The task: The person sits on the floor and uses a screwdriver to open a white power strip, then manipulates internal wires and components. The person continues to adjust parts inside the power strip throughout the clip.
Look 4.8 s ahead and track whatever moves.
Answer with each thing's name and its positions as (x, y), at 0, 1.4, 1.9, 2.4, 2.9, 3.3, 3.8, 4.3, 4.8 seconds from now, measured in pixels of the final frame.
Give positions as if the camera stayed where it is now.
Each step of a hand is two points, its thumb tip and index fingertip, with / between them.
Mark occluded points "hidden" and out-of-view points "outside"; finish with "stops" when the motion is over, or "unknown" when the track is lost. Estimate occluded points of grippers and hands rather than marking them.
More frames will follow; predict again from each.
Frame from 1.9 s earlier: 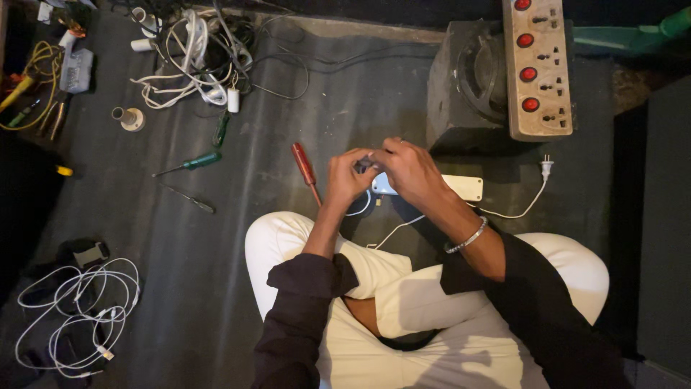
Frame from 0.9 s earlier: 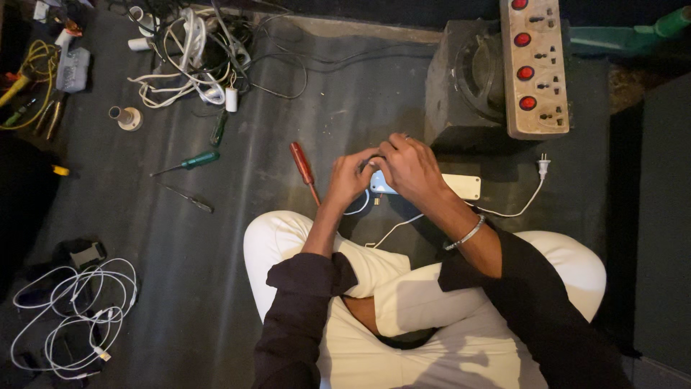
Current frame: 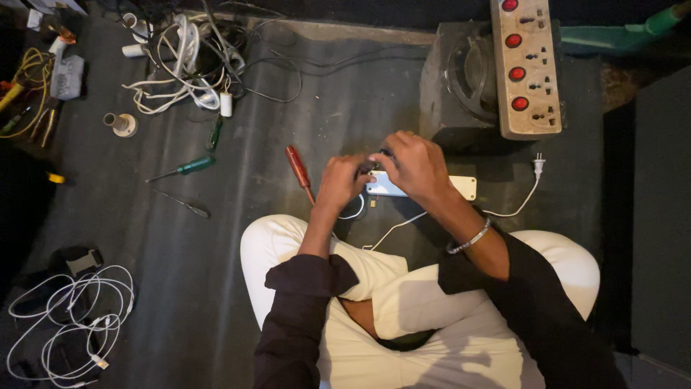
screwdriver with dark green handle: (381, 157) (382, 157) (378, 161) (375, 163) (372, 165) stops
right hand: (374, 158)/(390, 152) (381, 163)/(380, 148) (377, 167)/(378, 152) (378, 167)/(372, 152) (378, 168)/(370, 155) (377, 169)/(370, 156) (378, 171)/(371, 157) (381, 183)/(359, 170) (373, 179)/(370, 172)

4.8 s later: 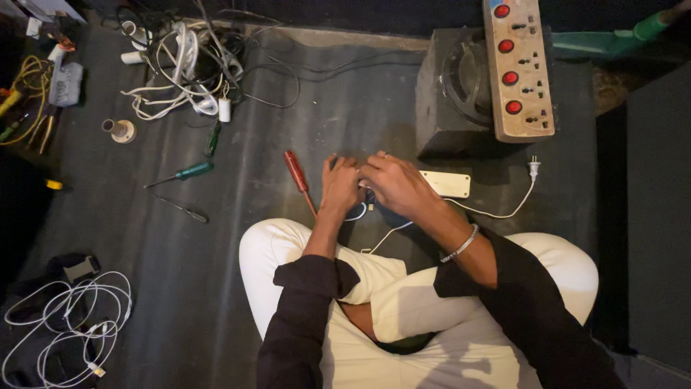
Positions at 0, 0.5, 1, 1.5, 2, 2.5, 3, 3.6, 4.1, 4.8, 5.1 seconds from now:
white power strip with cord: (416, 182) (415, 182) (415, 182) (415, 181) (415, 182) (416, 179) (411, 179) (393, 177) stops
screwdriver with dark green handle: (366, 174) (365, 175) (367, 173) (367, 173) (367, 172) (364, 177) (403, 149) (384, 152) (374, 157) (374, 152) (371, 152)
left hand: (361, 186)/(364, 176) (362, 190)/(363, 171) (364, 182)/(364, 174) (365, 181)/(365, 173) (364, 182)/(363, 173) (365, 184)/(366, 172) (369, 194)/(371, 163) (362, 185)/(357, 159) (362, 186)/(360, 161) stops
right hand: (369, 184)/(366, 177) (366, 177)/(372, 169) (365, 179)/(376, 171) (363, 178)/(375, 170) (361, 178)/(375, 169) (363, 186)/(368, 173) (399, 156)/(404, 141) (384, 157)/(390, 146) (381, 161)/(383, 155) (372, 158)/(380, 152) (371, 160)/(370, 146)

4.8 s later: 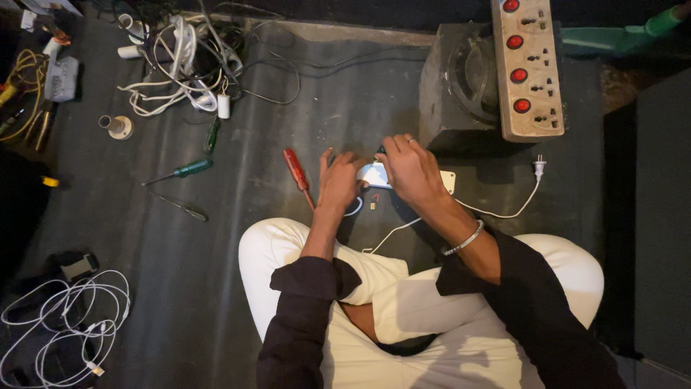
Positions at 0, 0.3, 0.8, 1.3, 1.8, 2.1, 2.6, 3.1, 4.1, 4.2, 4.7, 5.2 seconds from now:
white power strip with cord: (398, 177) (399, 177) (399, 177) (401, 177) (401, 177) (401, 177) (401, 176) (374, 171) (373, 171) (373, 170) (374, 173) (372, 178)
screwdriver with dark green handle: (381, 151) (378, 151) (375, 152) (417, 142) (424, 144) (425, 145) (424, 148) (386, 153) stops
left hand: (366, 187)/(369, 162) (365, 185)/(370, 161) (364, 184)/(371, 161) (365, 184)/(368, 160) (365, 184)/(368, 159) (365, 184)/(365, 159) (363, 182)/(365, 158) (359, 176)/(362, 151) (383, 162)/(384, 149) (383, 161)/(383, 148) (380, 160)/(381, 149) (374, 165)/(379, 148)
right hand: (379, 157)/(387, 151) (378, 159)/(378, 146) (376, 158)/(375, 143) (416, 148)/(415, 134) (423, 148)/(422, 137) (426, 150)/(426, 139) (424, 153)/(428, 142) (402, 162)/(389, 150) (401, 156)/(383, 146) (404, 157)/(386, 144) (396, 157)/(387, 149) (391, 159)/(390, 150)

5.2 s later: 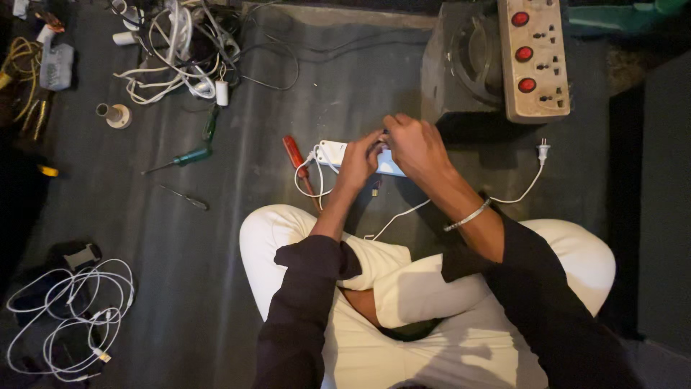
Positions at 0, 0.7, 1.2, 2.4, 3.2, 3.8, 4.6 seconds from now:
screwdriver with dark green handle: (384, 135) hidden hidden (377, 149) (377, 144) (379, 141) (383, 138)
left hand: (376, 147)/(381, 130) (371, 150)/(377, 140) (376, 148)/(381, 139) (379, 146)/(382, 127) (378, 146)/(382, 135) (376, 147)/(381, 129) (362, 168)/(364, 150)

